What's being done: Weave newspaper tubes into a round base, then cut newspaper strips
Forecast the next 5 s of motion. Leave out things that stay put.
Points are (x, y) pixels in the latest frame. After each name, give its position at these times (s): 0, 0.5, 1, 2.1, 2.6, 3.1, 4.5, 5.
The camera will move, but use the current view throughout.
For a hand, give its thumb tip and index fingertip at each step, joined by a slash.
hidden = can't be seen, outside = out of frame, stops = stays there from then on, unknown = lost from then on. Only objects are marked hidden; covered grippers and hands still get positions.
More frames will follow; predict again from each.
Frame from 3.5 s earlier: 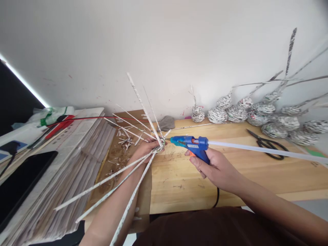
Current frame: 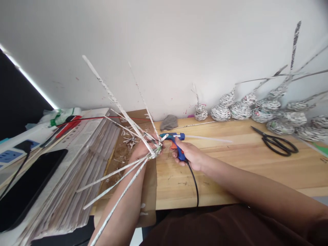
woven newspaper base with spokes: (156, 150) (158, 161) (157, 149) (158, 167) (159, 169) (158, 160) (156, 139) (157, 139)
blue hot glue gun: (175, 141) hidden hidden (133, 144) (134, 146) (139, 139) stops
long newspaper tube: (195, 124) (195, 124) (195, 124) (195, 124) (195, 124) (202, 125) (221, 125) (223, 125)
left hand: (159, 145)/(159, 143) (164, 153)/(169, 147) (159, 143)/(157, 139) (163, 162)/(168, 153) (162, 165)/(168, 155) (163, 153)/(164, 148) (159, 135)/(156, 135) (158, 135)/(156, 134)

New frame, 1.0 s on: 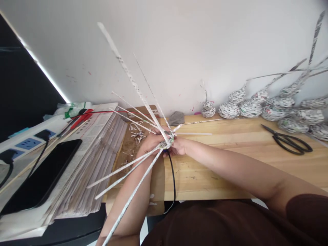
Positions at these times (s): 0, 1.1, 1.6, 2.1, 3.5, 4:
woven newspaper base with spokes: (167, 142) (169, 158) (170, 160) (168, 152) (165, 133) (166, 133)
blue hot glue gun: hidden (144, 136) (145, 137) (151, 131) stops
long newspaper tube: (203, 122) (203, 122) (203, 122) (210, 121) (231, 120) (233, 121)
left hand: (170, 136)/(167, 133) (174, 154)/(178, 146) (174, 156)/(179, 148) (174, 145)/(174, 141) (168, 129)/(164, 129) (167, 129)/(164, 129)
right hand: (160, 145)/(158, 146) (171, 147)/(169, 143) (174, 148)/(176, 144) (171, 130)/(173, 130) (194, 125)/(189, 127) (190, 126)/(191, 129)

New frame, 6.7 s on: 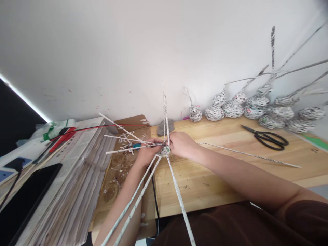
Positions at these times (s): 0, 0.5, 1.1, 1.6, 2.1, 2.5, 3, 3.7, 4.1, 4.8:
woven newspaper base with spokes: (165, 150) (166, 152) (164, 146) (175, 138) (187, 140) (190, 140) (193, 141) (198, 137) (193, 140) (188, 149)
long newspaper tube: (225, 148) (226, 149) (225, 143) (226, 121) (233, 124) (243, 129) (247, 129) (249, 130) (243, 128) (234, 126)
left hand: (164, 146)/(163, 144) (167, 147)/(165, 144) (165, 142)/(162, 143) (175, 134)/(171, 136) (187, 135)/(184, 136) (191, 131)/(188, 137) (192, 134)/(188, 131) (198, 136)/(190, 131) (192, 148)/(187, 138) (185, 150)/(180, 145)
right hand: (170, 143)/(169, 144) (169, 144)/(169, 144) (178, 136)/(179, 137) (181, 152)/(176, 139) (187, 137)/(184, 140) (189, 135)/(187, 136) (193, 133)/(191, 135) (194, 131)/(196, 133) (190, 135)/(191, 137) (183, 144)/(185, 146)

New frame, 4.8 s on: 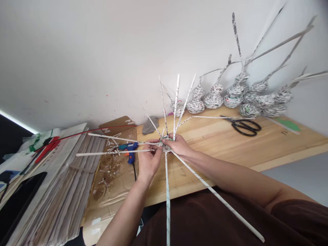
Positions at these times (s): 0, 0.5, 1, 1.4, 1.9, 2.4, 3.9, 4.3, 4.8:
woven newspaper base with spokes: (166, 144) (165, 145) (163, 148) (162, 151) (163, 151) (164, 148) stops
long newspaper tube: (205, 118) (205, 118) (202, 119) (196, 118) (196, 120) (197, 118) (195, 117) (195, 118) (192, 116)
left hand: (162, 146)/(158, 142) (161, 145)/(160, 141) (155, 145)/(156, 142) (163, 140)/(161, 142) (163, 139)/(161, 141) (161, 141)/(160, 143) (163, 143)/(162, 143) stops
right hand: (160, 140)/(163, 142) (159, 141)/(163, 144) (158, 145)/(160, 148) (157, 149)/(158, 151) (158, 149)/(160, 153) (158, 148)/(160, 150) (164, 139)/(165, 140) stops

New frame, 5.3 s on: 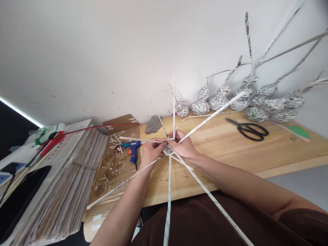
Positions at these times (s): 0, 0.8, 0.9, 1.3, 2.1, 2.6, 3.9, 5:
woven newspaper base with spokes: (169, 148) (162, 146) (160, 145) (158, 148) (153, 155) (154, 157) (155, 156) (153, 145)
long newspaper tube: (197, 116) (189, 109) (186, 102) (192, 105) (207, 110) (211, 132) (208, 120) (206, 99)
right hand: (168, 141)/(169, 137) (163, 142)/(163, 135) (163, 143)/(163, 135) (164, 141)/(168, 142) (164, 147)/(160, 146) (167, 147)/(162, 149) (161, 155)/(163, 156) (162, 150)/(167, 156)

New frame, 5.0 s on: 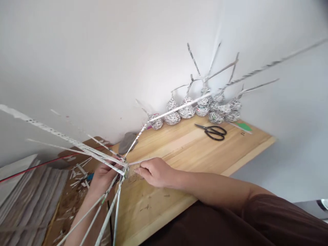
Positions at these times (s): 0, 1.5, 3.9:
woven newspaper base with spokes: (125, 171) (158, 123) (206, 115)
long newspaper tube: (172, 111) (179, 131) (288, 69)
left hand: (126, 166)/(122, 162) (154, 121)/(154, 120) (202, 111)/(203, 113)

